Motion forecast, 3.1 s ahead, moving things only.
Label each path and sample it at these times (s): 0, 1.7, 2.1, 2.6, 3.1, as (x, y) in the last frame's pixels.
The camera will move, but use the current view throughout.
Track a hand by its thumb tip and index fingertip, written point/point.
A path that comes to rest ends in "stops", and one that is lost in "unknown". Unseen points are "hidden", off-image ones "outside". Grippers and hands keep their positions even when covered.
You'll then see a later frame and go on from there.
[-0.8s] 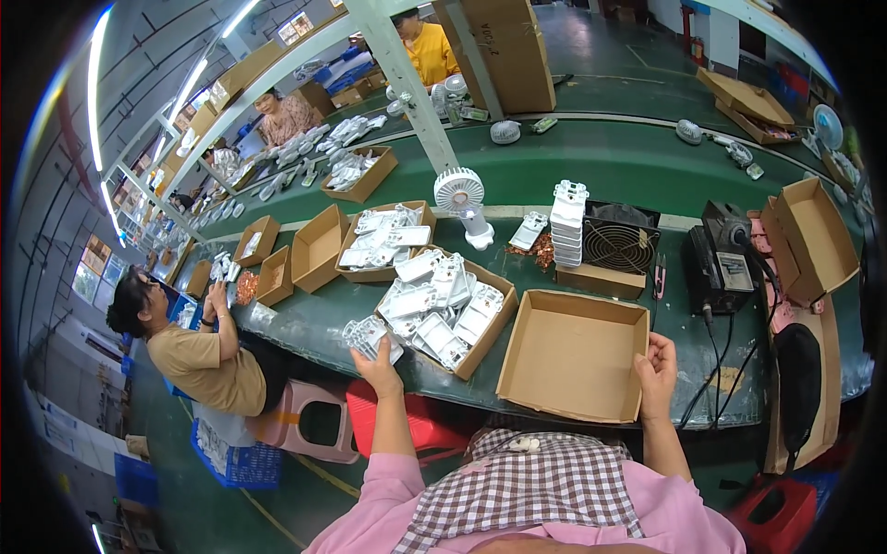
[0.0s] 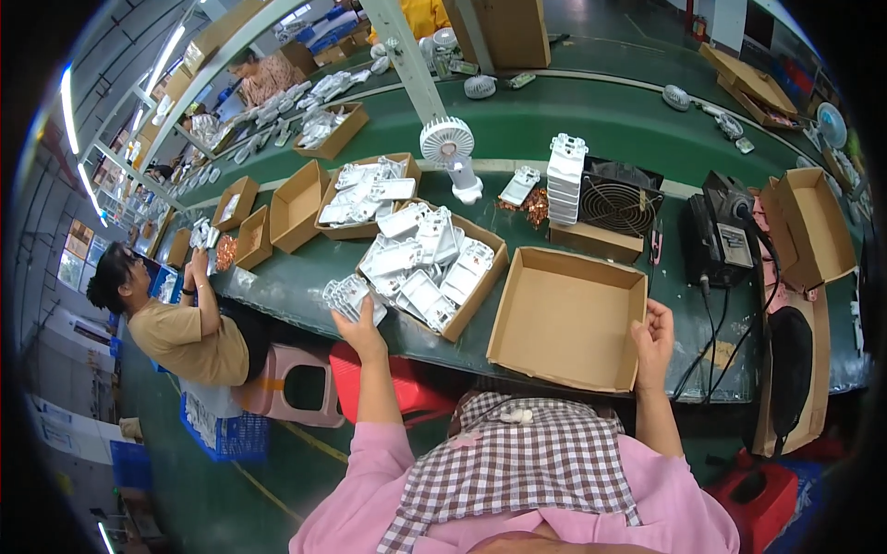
stack of white plastic housings: (352, 298) (387, 267) (352, 256) (508, 275) (522, 263)
black soldering iron: (753, 224) (753, 224) (753, 224) (753, 224) (768, 247)
left hand: (366, 298)/(346, 291) (382, 295)/(381, 241) (354, 277)/(356, 236) (509, 303)/(516, 260) (534, 289)/(529, 254)
right hand: (635, 325)/(644, 303) (635, 324)/(644, 303) (639, 334)/(650, 298) (742, 271)/(756, 265) (752, 219)/(754, 228)

